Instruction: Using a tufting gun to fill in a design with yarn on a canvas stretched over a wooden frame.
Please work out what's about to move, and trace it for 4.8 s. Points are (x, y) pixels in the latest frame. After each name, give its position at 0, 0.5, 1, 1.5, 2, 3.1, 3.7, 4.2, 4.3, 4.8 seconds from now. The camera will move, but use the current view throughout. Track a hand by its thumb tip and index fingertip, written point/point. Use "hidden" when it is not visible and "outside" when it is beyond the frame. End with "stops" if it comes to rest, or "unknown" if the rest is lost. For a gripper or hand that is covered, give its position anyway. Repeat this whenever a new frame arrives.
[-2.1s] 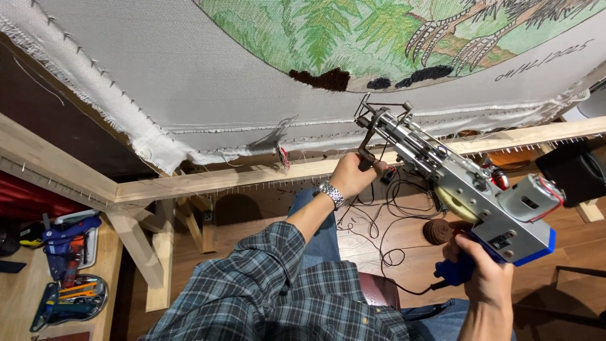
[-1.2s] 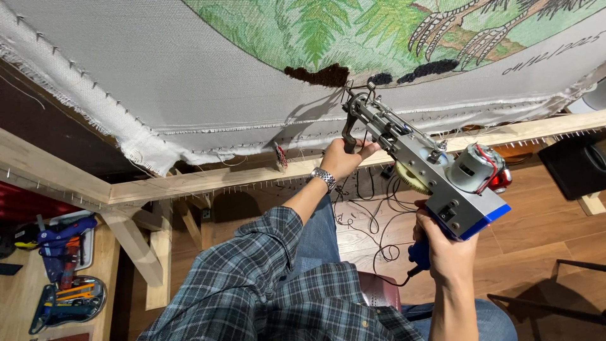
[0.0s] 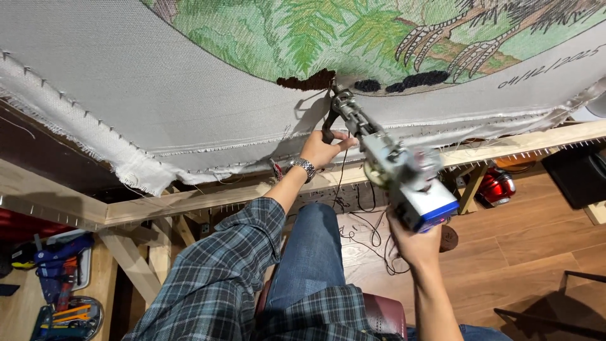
silver and blue tufting gun: (398, 166) (400, 166) (406, 163) (411, 157) (419, 166) (414, 156) (467, 221) (485, 238) stops
left hand: (357, 143)/(347, 140) (353, 145)/(344, 141) (354, 142)/(343, 136) (357, 135)/(345, 129) (365, 138)/(350, 127) (363, 131)/(356, 120) (400, 179)/(391, 185) (415, 195)/(403, 194) (413, 197)/(404, 193) (341, 115)/(343, 121)
right hand: (382, 213)/(401, 201) (393, 214)/(393, 226) (398, 212)/(397, 225) (403, 208)/(399, 216) (404, 215)/(402, 221) (404, 209)/(404, 213) (449, 279)/(457, 271) (469, 294)/(474, 296) stops

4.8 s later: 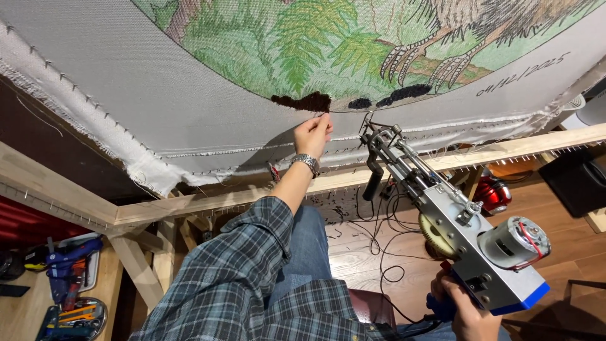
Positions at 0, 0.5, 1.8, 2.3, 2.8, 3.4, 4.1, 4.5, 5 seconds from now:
silver and blue tufting gun: (459, 223) (459, 223) (438, 213) (425, 203) (413, 187) (398, 171) (388, 159) (390, 161) (395, 157)
left hand: (329, 118)/(331, 124) (340, 125)/(331, 124) (367, 194)/(372, 175) (369, 178)/(368, 177) (362, 164)/(358, 165) (356, 150)/(351, 153) (347, 141)/(343, 136) (350, 139)/(345, 134) (353, 132)/(346, 130)
right hand: (444, 274)/(449, 273) (443, 274)/(447, 274) (427, 269)/(433, 260) (413, 251)/(418, 238) (400, 236)/(407, 226) (391, 218)/(406, 212) (382, 209)/(384, 208) (385, 212)/(386, 211) (389, 203)/(394, 203)

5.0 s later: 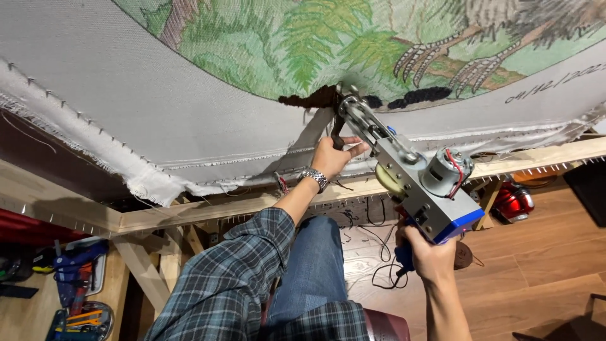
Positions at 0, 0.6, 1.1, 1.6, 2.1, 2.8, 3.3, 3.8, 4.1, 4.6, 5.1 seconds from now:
silver and blue tufting gun: (413, 176) (419, 175) (453, 216) (486, 230) (474, 230) (441, 218) (436, 212) (427, 203) (404, 186) (393, 182) (396, 179)
left hand: (367, 146)/(359, 142) (371, 146)/(360, 138) (393, 171)/(388, 181) (379, 164)/(380, 158) (358, 156)/(352, 144) (384, 189)/(372, 196) (380, 193)/(370, 203) (379, 186)/(373, 185) (362, 170)/(356, 164) (343, 164)/(335, 159) (341, 158)/(335, 155)
right hand: (405, 229)/(410, 230) (412, 230)/(420, 225) (436, 273)/(442, 258) (468, 293)/(492, 282) (460, 292)/(472, 274) (432, 281)/(430, 259) (427, 275)/(428, 254) (417, 260)/(422, 249) (399, 244)/(402, 246) (390, 236)/(395, 234) (394, 235)/(401, 233)

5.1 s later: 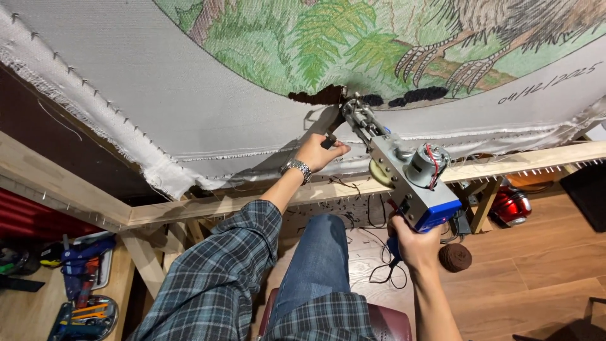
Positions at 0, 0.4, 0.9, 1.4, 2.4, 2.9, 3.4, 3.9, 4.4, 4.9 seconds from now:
silver and blue tufting gun: (398, 170) (400, 164) (407, 163) (461, 198) (461, 182) (469, 188) (448, 207) (437, 200) (431, 196) (419, 194)
left hand: (345, 152)/(339, 150) (345, 147)/(339, 146) (353, 148)/(345, 144) (407, 171)/(397, 182) (384, 173)/(386, 170) (389, 182)/(387, 183) (382, 188)/(372, 177) (374, 180)/(363, 172) (372, 177)/(360, 169) (365, 173)/(358, 169)
right hand: (396, 221)/(402, 220) (398, 218)/(401, 219) (403, 221)/(407, 218) (455, 261)/(459, 238) (463, 234)/(471, 228) (475, 229)/(478, 231) (441, 243)/(451, 263) (429, 235)/(439, 260) (425, 231)/(435, 253) (414, 232)/(423, 255)

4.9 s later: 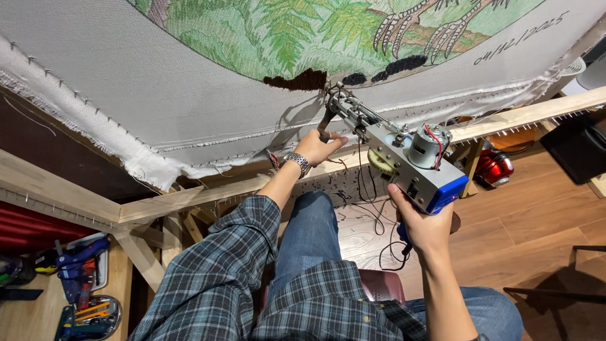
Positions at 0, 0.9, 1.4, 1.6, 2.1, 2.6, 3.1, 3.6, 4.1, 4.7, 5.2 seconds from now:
silver and blue tufting gun: (398, 154) (381, 135) (385, 133) (387, 132) (391, 125) (398, 126) (451, 158) (452, 164) (422, 156) (419, 151) (390, 141)
left hand: (346, 142)/(340, 140) (328, 120)/(321, 127) (328, 119)/(323, 124) (328, 117)/(324, 122) (330, 108)/(326, 116) (337, 113)/(335, 112) (388, 134)/(386, 144) (387, 147)/(386, 153) (371, 152)/(368, 145) (368, 147)/(366, 140) (356, 130)/(349, 125)
right hand: (394, 188)/(404, 209) (371, 163)/(381, 184) (374, 160)/(383, 180) (375, 160)/(384, 178) (377, 157)/(385, 174) (382, 159)/(391, 174) (437, 198)/(448, 199) (441, 205)/(453, 201) (411, 194)/(418, 204) (406, 184)/(413, 199) (382, 169)/(393, 183)

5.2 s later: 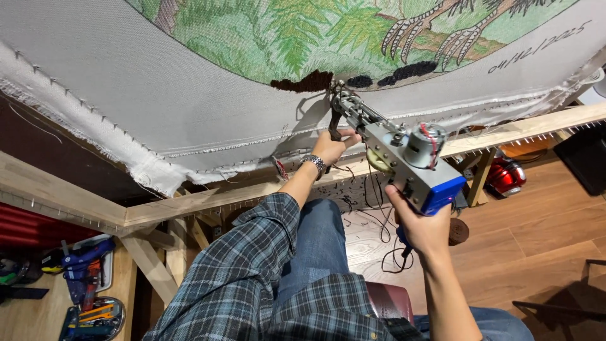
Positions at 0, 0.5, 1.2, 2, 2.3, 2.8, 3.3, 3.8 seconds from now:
silver and blue tufting gun: (400, 154) (391, 149) (399, 142) (417, 148) (454, 165) (504, 181) (493, 209) (373, 146)
left hand: (364, 140)/(357, 134) (351, 130)/(344, 125) (356, 125)/(341, 131) (361, 131)/(356, 119) (392, 151)/(393, 144) (407, 147)/(419, 142) (389, 165)/(392, 152) (329, 131)/(324, 147)
right hand: (391, 186)/(403, 200) (379, 176)/(391, 190) (388, 173)/(400, 189) (403, 182)/(413, 200) (441, 206)/(447, 224) (500, 239)/(487, 223) (402, 214)/(401, 190) (516, 230)/(520, 229)

